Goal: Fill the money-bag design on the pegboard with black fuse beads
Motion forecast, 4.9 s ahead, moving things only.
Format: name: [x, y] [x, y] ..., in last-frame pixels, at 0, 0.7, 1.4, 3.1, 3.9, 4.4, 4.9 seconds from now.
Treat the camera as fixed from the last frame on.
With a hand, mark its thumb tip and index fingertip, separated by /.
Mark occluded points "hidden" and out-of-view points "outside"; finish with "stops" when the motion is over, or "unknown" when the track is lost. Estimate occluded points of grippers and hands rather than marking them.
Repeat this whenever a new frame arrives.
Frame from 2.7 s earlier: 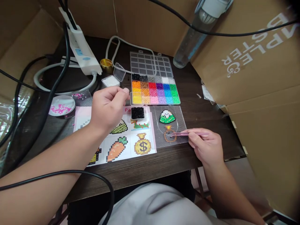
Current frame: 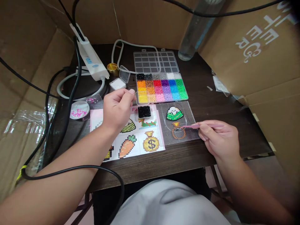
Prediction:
pink tweezers: [200, 126] [197, 125] [198, 126] hidden hidden hidden [233, 85]

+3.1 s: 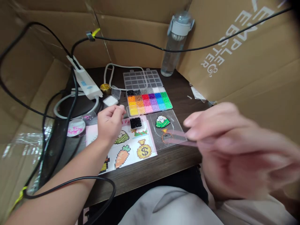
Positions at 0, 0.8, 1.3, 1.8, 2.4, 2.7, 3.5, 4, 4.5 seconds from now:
pink tweezers: hidden hidden hidden [198, 98] [182, 93] [174, 87] [145, 88] [150, 112] [147, 116]
left hand: [123, 108]/[125, 116] [123, 108]/[125, 117] [123, 108]/[125, 117] [122, 108]/[124, 116] [120, 108]/[122, 117] [117, 107]/[119, 118] [118, 107]/[120, 117] [120, 109]/[121, 116] [121, 109]/[122, 116]

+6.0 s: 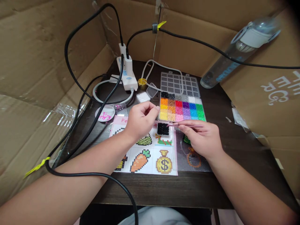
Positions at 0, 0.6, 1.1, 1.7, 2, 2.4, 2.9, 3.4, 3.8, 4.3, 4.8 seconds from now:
pink tweezers: [185, 124] [191, 124] [241, 148] [220, 157] [219, 157] [219, 157] [218, 156] [222, 157] [233, 147] [185, 125] [183, 126]
left hand: [159, 108]/[156, 116] [159, 108]/[157, 116] [159, 108]/[156, 116] [159, 107]/[157, 114] [159, 107]/[157, 113] [159, 107]/[157, 114] [159, 108]/[157, 114] [160, 107]/[155, 118] [159, 108]/[149, 123] stops
right hand: [179, 125]/[176, 124] [186, 123]/[185, 121] [234, 148]/[238, 144] [215, 156]/[212, 155] [214, 156]/[212, 154] [214, 156]/[211, 154] [215, 157]/[214, 154] [220, 157]/[218, 153] [229, 146]/[229, 143] [179, 126]/[176, 124] [178, 127]/[175, 125]

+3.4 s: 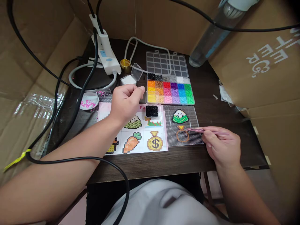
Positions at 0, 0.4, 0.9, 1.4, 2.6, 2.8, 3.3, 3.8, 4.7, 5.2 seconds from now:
pink tweezers: [205, 131] [213, 119] [169, 104] [169, 106] [169, 107] [169, 108] [169, 108] [168, 107] [169, 106] [173, 104]
left hand: [143, 89]/[139, 101] [142, 89]/[133, 106] [144, 92]/[133, 107] [144, 91]/[132, 107] [145, 92]/[134, 108] [145, 93]/[134, 109] [146, 92]/[133, 107] [145, 92]/[132, 108] [146, 93]/[132, 107] [146, 93]/[134, 108]
right hand: [203, 131]/[202, 128] [210, 118]/[210, 116] [164, 106]/[161, 104] [163, 107]/[160, 106] [163, 108]/[161, 107] [163, 108]/[161, 107] [163, 108]/[160, 107] [162, 107]/[160, 107] [164, 106]/[161, 106] [168, 104]/[167, 104]

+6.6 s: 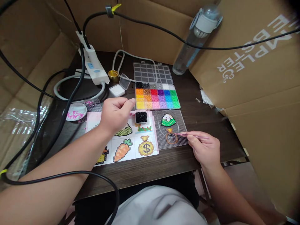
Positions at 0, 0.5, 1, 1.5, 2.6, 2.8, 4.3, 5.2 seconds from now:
pink tweezers: [191, 134] [191, 134] [195, 132] [162, 105] [157, 114] [158, 114] [192, 134] [193, 134]
left hand: [134, 101]/[127, 116] [134, 101]/[126, 117] [134, 102]/[124, 117] [132, 101]/[120, 115] [133, 101]/[123, 116] [133, 101]/[122, 115] [134, 101]/[125, 116] [134, 102]/[127, 117]
right hand: [187, 135]/[185, 134] [187, 135]/[185, 134] [192, 131]/[192, 130] [156, 105]/[155, 105] [152, 113]/[150, 114] [152, 113]/[150, 114] [188, 134]/[186, 133] [190, 134]/[189, 133]

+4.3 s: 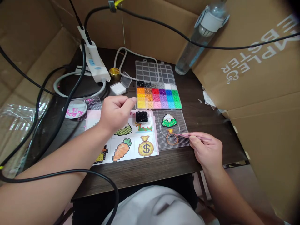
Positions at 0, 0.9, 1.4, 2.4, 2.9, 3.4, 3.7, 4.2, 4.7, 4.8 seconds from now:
pink tweezers: [193, 136] [194, 136] [198, 122] [158, 112] [158, 113] [162, 110] [186, 104] [197, 135] [193, 137] [193, 137]
right hand: [189, 136]/[186, 134] [190, 136]/[190, 135] [193, 122]/[192, 120] [152, 113]/[150, 113] [152, 114]/[149, 113] [155, 110]/[154, 111] [179, 104]/[180, 103] [194, 136]/[192, 134] [191, 138]/[190, 135] [191, 138]/[191, 136]

